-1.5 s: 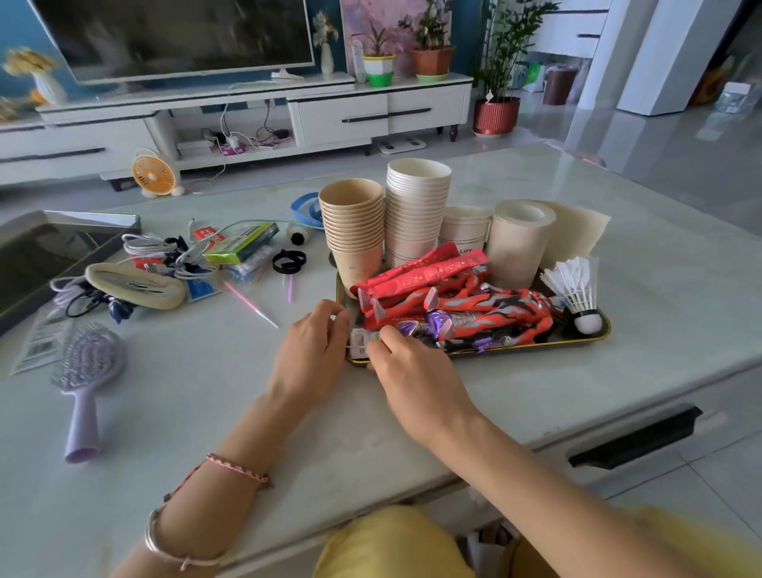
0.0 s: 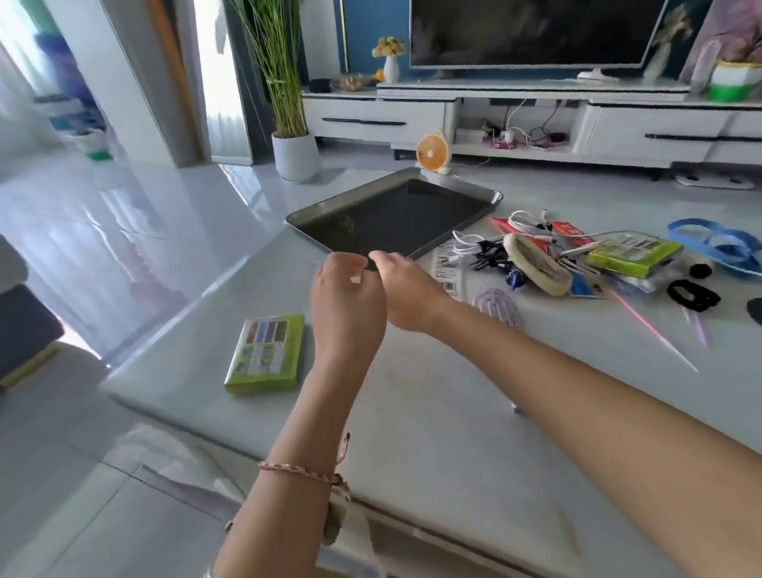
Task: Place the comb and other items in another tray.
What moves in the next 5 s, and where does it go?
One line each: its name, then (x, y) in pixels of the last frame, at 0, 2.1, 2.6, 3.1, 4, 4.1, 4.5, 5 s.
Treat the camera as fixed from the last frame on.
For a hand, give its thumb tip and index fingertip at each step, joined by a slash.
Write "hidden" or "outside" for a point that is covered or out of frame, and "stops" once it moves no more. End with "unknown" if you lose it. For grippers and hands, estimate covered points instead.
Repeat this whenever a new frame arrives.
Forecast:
large dark translucent tray with gold rim: (395, 214) (557, 435) (601, 496) (573, 482) (569, 470) stops
lilac hairbrush: (500, 317) hidden (387, 276) (520, 353) (500, 353) (496, 353) (506, 354) (527, 358)
thin pink pick: (649, 327) (649, 327) (649, 327) (649, 327) (624, 312) (625, 314) (658, 377) (695, 384)
right hand: (373, 284)/(373, 251) outside outside (732, 360)/(740, 387) (625, 324)/(642, 320) (624, 315)/(642, 319) (652, 371)/(652, 375) (672, 321)/(697, 327)

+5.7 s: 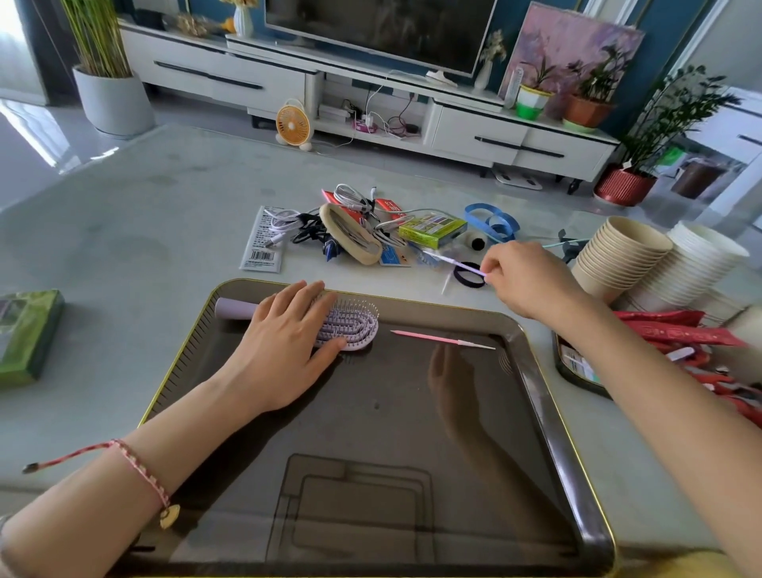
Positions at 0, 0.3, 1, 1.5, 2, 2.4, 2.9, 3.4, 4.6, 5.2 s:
thin purple pick: (455, 263) (441, 334) (425, 329) stops
thin pale lilac pick: (448, 280) (448, 280) (449, 283) (447, 293) (488, 310) (452, 340) (417, 346) (415, 330) stops
beige fabric band: (350, 234) (350, 234) (350, 234) (350, 234) (350, 234) (350, 234) (350, 234) (350, 234) (465, 360) (462, 342)
right hand: (490, 269)/(484, 272) (475, 335)/(471, 339) (449, 266)/(466, 284) (450, 289)/(451, 295) (499, 318)/(494, 314) (486, 338)/(483, 332) (430, 346)/(419, 331) (420, 287)/(410, 285) (480, 354)/(456, 344) (443, 335)/(438, 327)

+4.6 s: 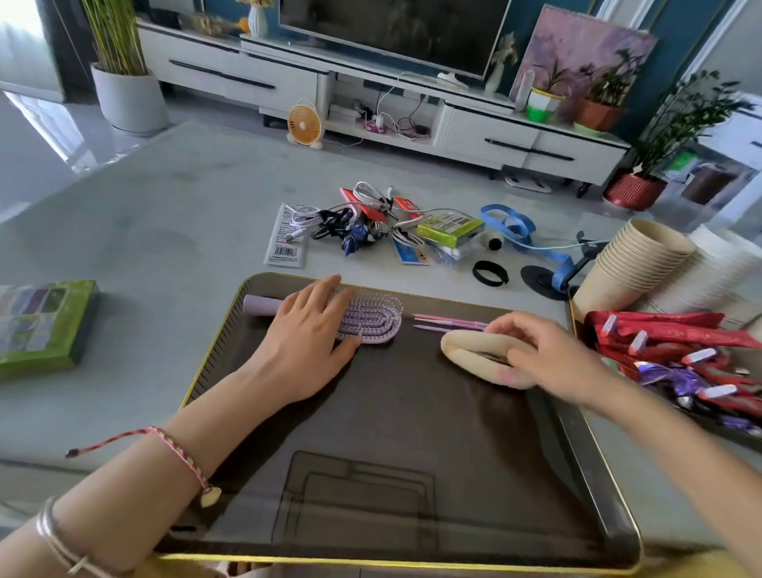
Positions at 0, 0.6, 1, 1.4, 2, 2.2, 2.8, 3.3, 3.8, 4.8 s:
beige fabric band: (488, 358) (486, 339) (497, 348) stops
green cardboard box: (450, 228) (450, 228) (444, 234) (438, 234) (335, 321) (269, 369) (273, 383) stops
green cardboard box: (42, 327) (42, 327) (42, 327) (42, 327) (42, 327) (42, 327) (55, 314) (266, 322) (277, 332) (270, 341)
left hand: (366, 331)/(351, 288) (360, 336)/(353, 295) (360, 335)/(355, 298) (357, 331)/(355, 284) (175, 259)/(148, 232) (109, 290)/(58, 268) (91, 317)/(22, 287) (309, 325)/(259, 257) (318, 329)/(249, 271) (238, 265)/(244, 268)
right hand: (503, 351)/(480, 341) (468, 331)/(463, 324) (458, 247)/(448, 216) (454, 242)/(448, 222) (360, 281)/(355, 266) (292, 339)/(299, 299) (267, 412)/(245, 341) (384, 348)/(363, 321) (393, 349)/(375, 314) (458, 271)/(452, 255)

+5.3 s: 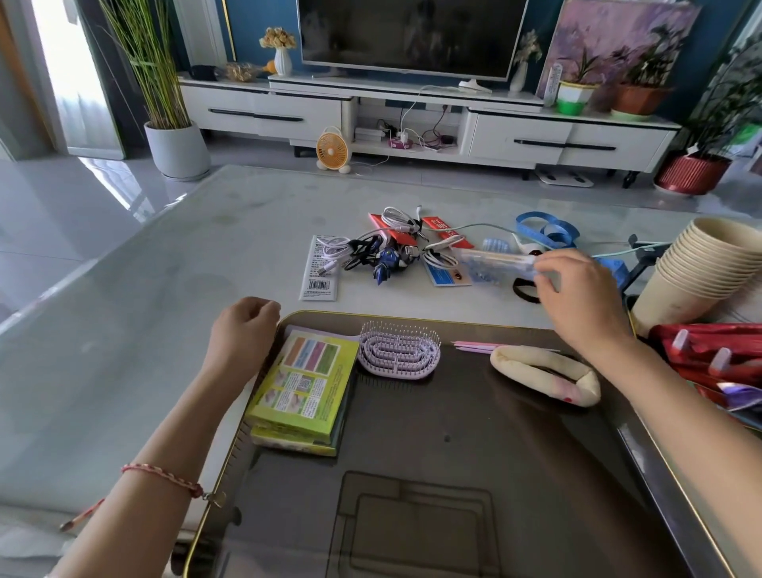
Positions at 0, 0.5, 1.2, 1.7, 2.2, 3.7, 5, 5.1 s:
clear bag of blue cotton swabs: (498, 267) (491, 332) (490, 427) stops
clear bag of white cotton swabs: (497, 248) (497, 248) (497, 248) (496, 258) (508, 249) (500, 467) (540, 367) (540, 367)
black wristband: (526, 290) (526, 290) (526, 290) (526, 290) (526, 290) (526, 290) (550, 300) (547, 294)
left hand: (274, 301)/(281, 307) (283, 305)/(292, 311) (289, 310)/(296, 313) (291, 308)/(299, 314) (289, 305)/(294, 314) (307, 306)/(295, 297) outside outside/(504, 564)
right hand: (548, 270)/(538, 263) (550, 338)/(544, 322) (556, 348)/(552, 344) (471, 288)/(456, 272) (522, 246)/(517, 235) (442, 444)/(428, 411) (567, 296)/(545, 308) (567, 273)/(544, 284)

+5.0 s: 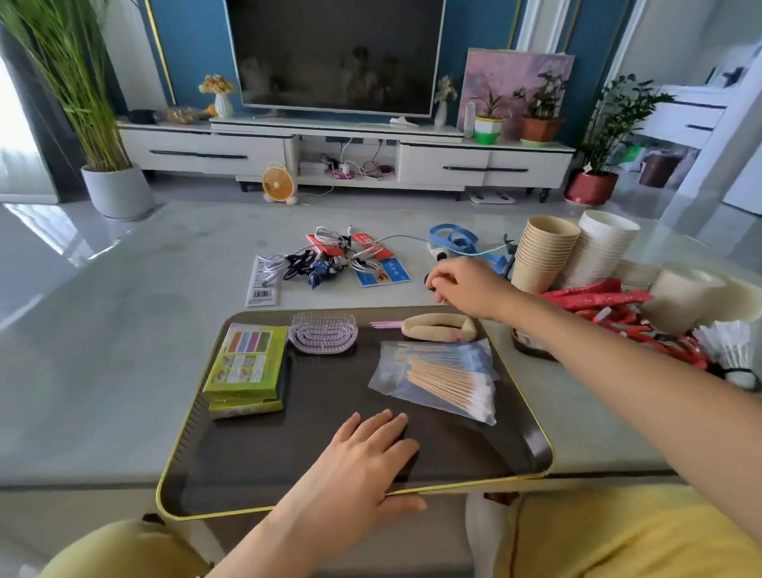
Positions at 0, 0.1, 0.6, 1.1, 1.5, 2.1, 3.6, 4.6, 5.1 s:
large dark translucent tray with gold rim: (355, 399) (350, 391) (329, 359) (332, 351) stops
black wristband: (433, 281) (436, 279) (428, 279) (421, 277) (445, 279) (440, 267) (455, 272) stops
blue eye mask packet: (382, 272) (382, 272) (382, 272) (382, 272) (380, 271) (377, 272) (322, 339) (276, 371) (276, 371)
left hand: (428, 474)/(406, 479) (426, 474)/(406, 469) (398, 398)/(388, 412) (404, 358)/(397, 347) (383, 361)/(379, 367) (400, 375)/(413, 361) (410, 360)/(422, 356) (370, 324)/(378, 331) (355, 310)/(362, 317)
right hand: (437, 274)/(427, 286) (442, 260)/(428, 270) (435, 271)/(426, 272) (425, 260)/(417, 261) (385, 269)/(412, 263) (386, 278)/(409, 265) (328, 324)/(324, 307) (404, 256)/(397, 258) (332, 274)/(305, 270)

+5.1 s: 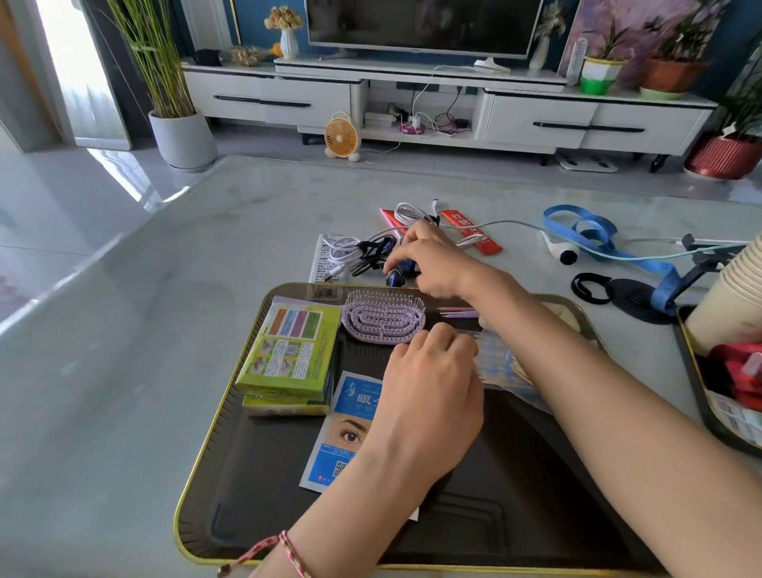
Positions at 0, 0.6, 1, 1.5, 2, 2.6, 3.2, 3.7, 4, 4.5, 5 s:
blue and black action figure: (402, 267) (435, 231) (514, 232) (506, 251) (540, 183) (466, 443) (430, 477) (430, 477) (430, 477) (458, 474) (390, 444)
coiled black USB cable: (374, 253) (403, 220) (548, 283) (512, 326) (479, 317) (479, 317) (461, 308) (499, 275) (451, 335) (484, 318) (511, 425)
left hand: (471, 360)/(473, 360) (454, 356)/(457, 349) (446, 348)/(440, 298) (420, 345)/(390, 284) (380, 313)/(362, 266) (431, 361)/(428, 323) (416, 363)/(426, 337) (378, 337)/(393, 310) (379, 339)/(394, 319) (527, 476)/(498, 411) (460, 455)/(434, 413)
right hand: (419, 274)/(383, 265) (426, 228)/(420, 193) (541, 161)/(558, 182) (562, 203)/(556, 240) (573, 190)/(563, 208) (472, 392)/(478, 414) (459, 323)/(451, 305) (470, 281)/(500, 286) (431, 361)/(451, 355) (469, 332)/(456, 293) (494, 429)/(462, 393)

